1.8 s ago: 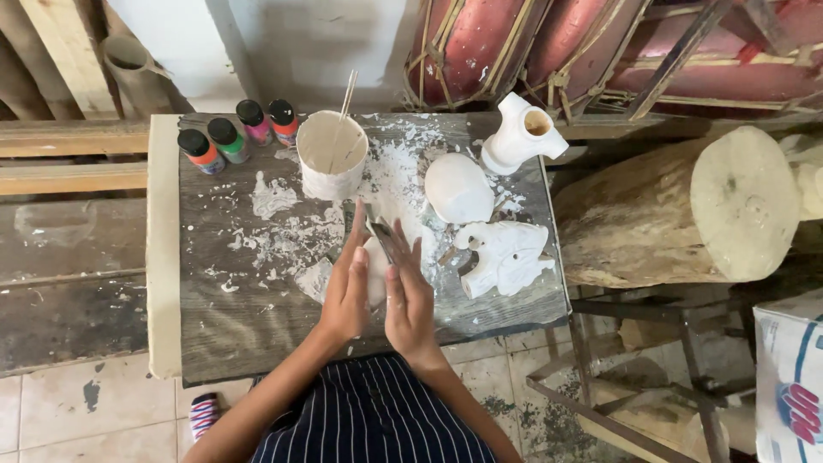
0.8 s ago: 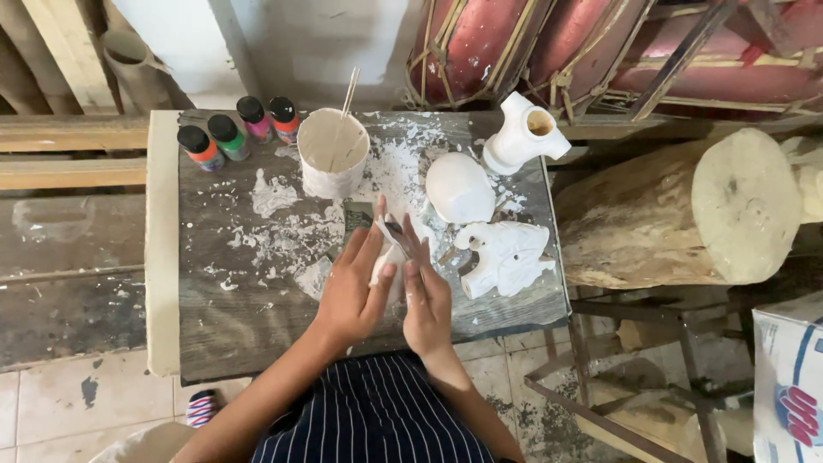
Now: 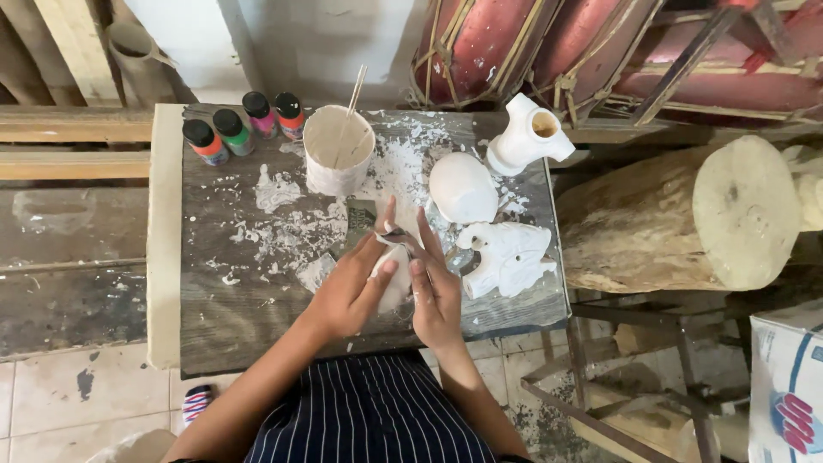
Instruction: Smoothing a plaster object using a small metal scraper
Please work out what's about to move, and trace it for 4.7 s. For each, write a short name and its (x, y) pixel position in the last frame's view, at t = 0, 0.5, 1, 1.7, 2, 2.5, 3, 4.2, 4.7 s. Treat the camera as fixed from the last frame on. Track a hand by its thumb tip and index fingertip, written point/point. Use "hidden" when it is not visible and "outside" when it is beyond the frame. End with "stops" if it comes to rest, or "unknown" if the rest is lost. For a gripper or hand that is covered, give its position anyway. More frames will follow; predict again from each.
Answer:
white plaster figurine: (391, 274) (370, 301) (363, 290) (360, 256) (360, 259) (360, 247) (395, 250) (370, 250) (382, 250)
brown sandpaper piece: (399, 239) (391, 255) (392, 262) (396, 240) (392, 222) hidden hidden hidden hidden
left hand: (401, 262)/(413, 209) (384, 265)/(393, 291) (361, 248)/(390, 260) (325, 209)/(387, 218) (337, 220)/(378, 222) (328, 221)/(373, 213) (406, 271)/(382, 207) (361, 206)/(383, 224) (381, 241)/(391, 222)
right hand: (416, 262)/(398, 232) (416, 279)/(386, 258) (416, 279)/(386, 259) (398, 273)/(388, 234) (401, 243)/(386, 213) (375, 267)/(371, 215) (405, 225)/(383, 223) (362, 281)/(381, 219) (376, 283)/(386, 226)

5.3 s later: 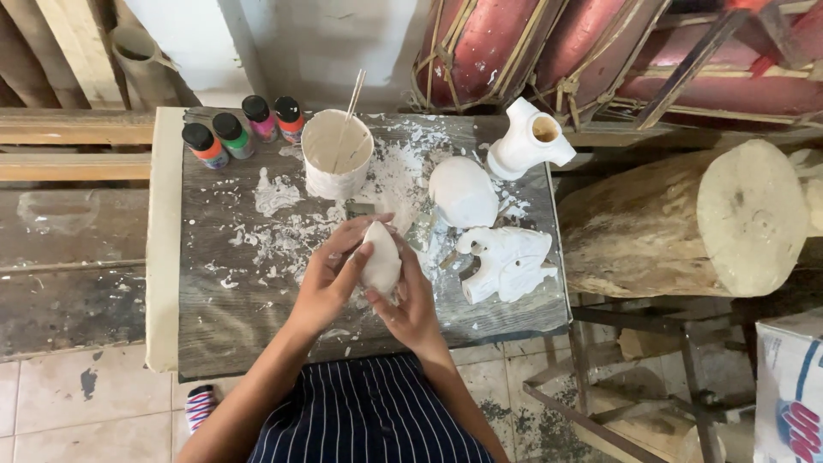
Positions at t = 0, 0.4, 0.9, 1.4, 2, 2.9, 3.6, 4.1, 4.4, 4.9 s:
white plaster figurine: (379, 258) (366, 265) (367, 266) (352, 246) (361, 236) (355, 238) (316, 229) (303, 239) (332, 238) (347, 251)
brown sandpaper piece: hidden hidden hidden (420, 259) (433, 266) (434, 268) (383, 262) stops
dark green sandpaper with pale backing: (360, 210) (360, 210) (360, 210) (360, 210) (360, 210) (360, 210) (360, 210) (366, 219) (395, 224) (362, 217)
left hand: (375, 247)/(390, 231) (362, 233)/(380, 230) (353, 246)/(369, 243) (359, 244)/(337, 236) (348, 251)/(337, 224) (385, 280)/(354, 227) (313, 250)/(300, 215) (264, 244)/(288, 236) (300, 241)/(308, 228) (350, 233)/(336, 224)
right hand: (369, 294)/(390, 234) (386, 280)/(377, 244) (389, 267)/(376, 271) (412, 260)/(421, 244) (397, 271)/(407, 240) (399, 276)/(415, 243) (387, 250)/(399, 222) (371, 238)/(369, 233) (416, 236)/(419, 229) (368, 249)/(363, 219)

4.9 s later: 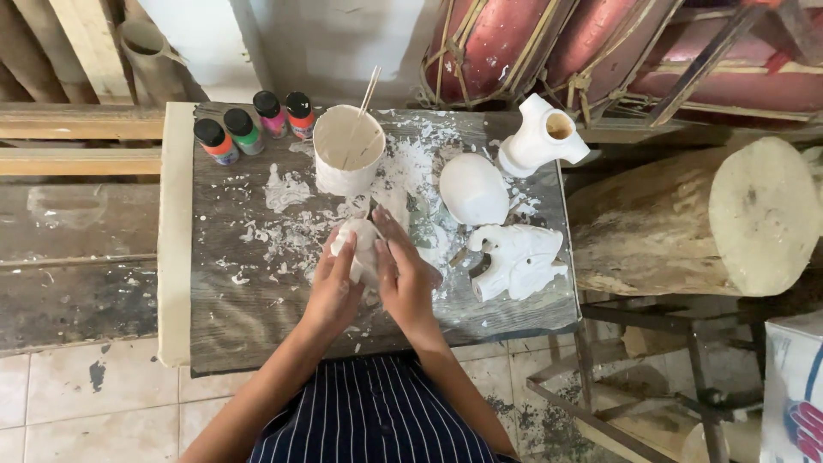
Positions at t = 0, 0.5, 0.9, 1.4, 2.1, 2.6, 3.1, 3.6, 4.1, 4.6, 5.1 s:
white plaster figurine: (359, 248) (350, 250) (371, 249) (373, 252) (403, 264) (406, 257) (402, 260) stops
dark green sandpaper with pale backing: (377, 215) (360, 235) (417, 225) (401, 251) hidden hidden hidden hidden hidden hidden hidden
left hand: (362, 230)/(347, 221) (334, 229)/(336, 224) (355, 223)/(346, 213) (383, 250)/(377, 222) (412, 282)/(394, 233) (411, 271)/(403, 225) (402, 270)/(389, 219) (408, 278)/(400, 228) (407, 282)/(403, 232) (407, 278)/(403, 227) (409, 285)/(408, 233)
right hand: (382, 247)/(376, 216) (380, 260)/(364, 232) (434, 234)/(427, 223) (394, 246)/(390, 208) (439, 211)/(414, 206) (479, 218)/(438, 251) (480, 181)/(448, 224) (477, 187)/(450, 225) (486, 189)/(457, 226) (478, 190)/(448, 231) (483, 192)/(457, 230)

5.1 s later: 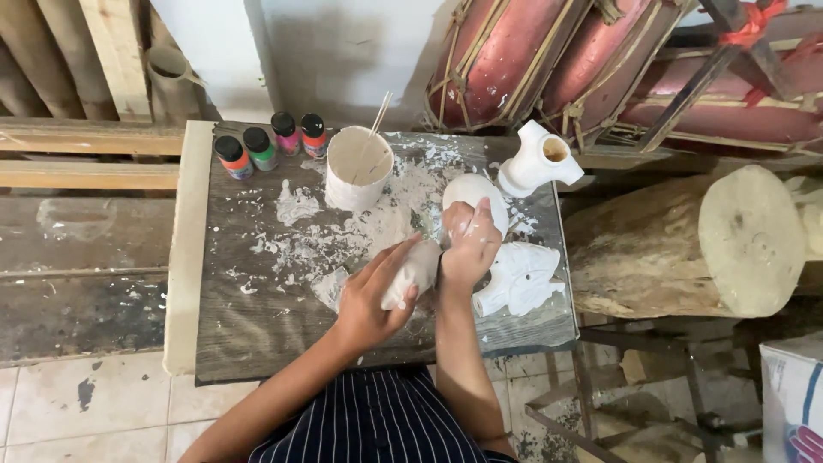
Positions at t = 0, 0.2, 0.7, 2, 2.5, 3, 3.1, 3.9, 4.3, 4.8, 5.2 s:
white plaster figurine: (411, 271) (413, 269) (421, 276) (392, 268) (403, 291) (401, 299) (390, 295) (393, 275) (401, 279) (392, 272) (391, 277)
dark green sandpaper with pale backing: hidden hidden hidden (471, 251) (425, 276) (426, 269) (416, 271) (412, 257) (417, 246) (440, 248) (434, 246)
left hand: (417, 290)/(416, 242) (420, 283)/(418, 238) (423, 296)/(427, 247) (376, 260)/(393, 235) (431, 312)/(411, 253) (422, 314)/(421, 282) (415, 304)/(406, 272) (409, 287)/(394, 236) (416, 291)/(403, 242) (405, 295)/(393, 242) (404, 304)/(396, 245)
right hand: (486, 205)/(462, 241) (488, 218)/(462, 248) (497, 206)/(469, 232) (486, 193)/(482, 224) (440, 196)/(423, 189) (441, 221)/(437, 203) (437, 228)/(435, 208) (426, 272)/(411, 251) (431, 265)/(419, 245) (434, 249)/(443, 236) (417, 250)/(429, 235)

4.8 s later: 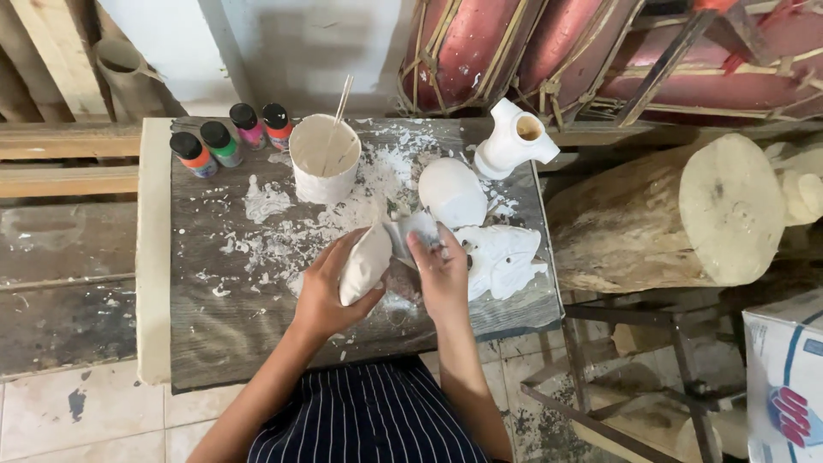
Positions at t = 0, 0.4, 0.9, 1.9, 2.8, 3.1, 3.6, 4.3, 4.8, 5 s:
white plaster figurine: (365, 264) (364, 269) (364, 271) (363, 272) (373, 288) (369, 281) (369, 269) (379, 274) (364, 263) (363, 262)
dark green sandpaper with pale backing: (414, 235) (405, 234) (397, 243) (396, 252) (392, 258) (398, 269) (405, 261) (414, 239) (419, 232) (425, 217)
left hand: (380, 286)/(364, 232) (379, 295)/(367, 236) (379, 292)/(368, 235) (384, 286)/(371, 231) (389, 315)/(385, 269) (388, 303)/(388, 250) (385, 293)/(376, 238) (393, 300)/(385, 240) (386, 285)/(373, 233) (378, 280)/(377, 237)
right hand: (407, 237)/(416, 224) (388, 240)/(400, 224) (385, 242)/(393, 239) (385, 248)/(379, 247) (390, 259)/(384, 257) (399, 266)/(387, 265) (395, 258)/(387, 256) (407, 229)/(399, 232) (431, 234)/(419, 230) (439, 220)/(423, 204)

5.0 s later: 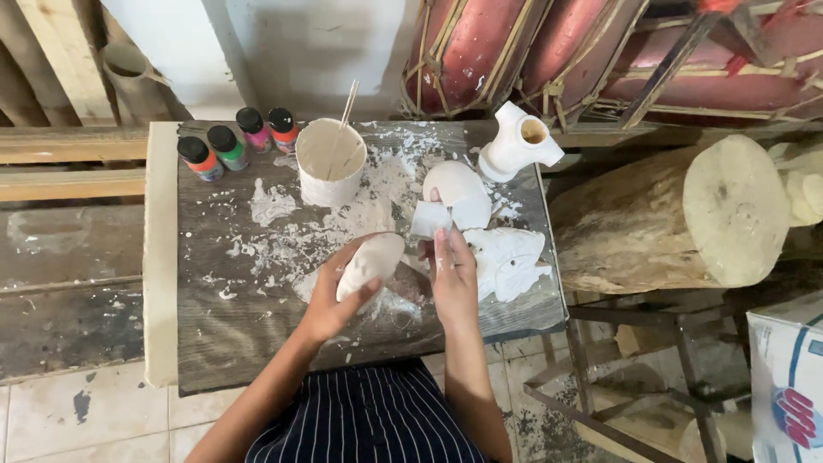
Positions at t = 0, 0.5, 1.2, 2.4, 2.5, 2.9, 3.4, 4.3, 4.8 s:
white plaster figurine: (369, 265) (360, 276) (376, 275) (370, 273) (373, 274) (373, 275) (375, 277) (364, 271) (345, 253)
dark green sandpaper with pale backing: (431, 220) (422, 230) (390, 247) (376, 248) (379, 237) (374, 237) (368, 238) (378, 238) (380, 264)
left hand: (384, 283)/(383, 240) (348, 239)/(379, 245) (347, 253)/(386, 246) (340, 258)/(374, 240) (350, 259)/(374, 240) (353, 261)/(380, 243) (354, 269)/(373, 249) (321, 239)/(377, 239) (294, 220)/(334, 207)
right hand: (444, 223)/(428, 208) (425, 237)/(425, 222) (406, 258)/(406, 251) (385, 274)/(371, 264) (387, 262)/(374, 250) (393, 262)/(372, 247) (402, 264)/(371, 251) (389, 261)/(376, 256) (385, 290)/(377, 281)

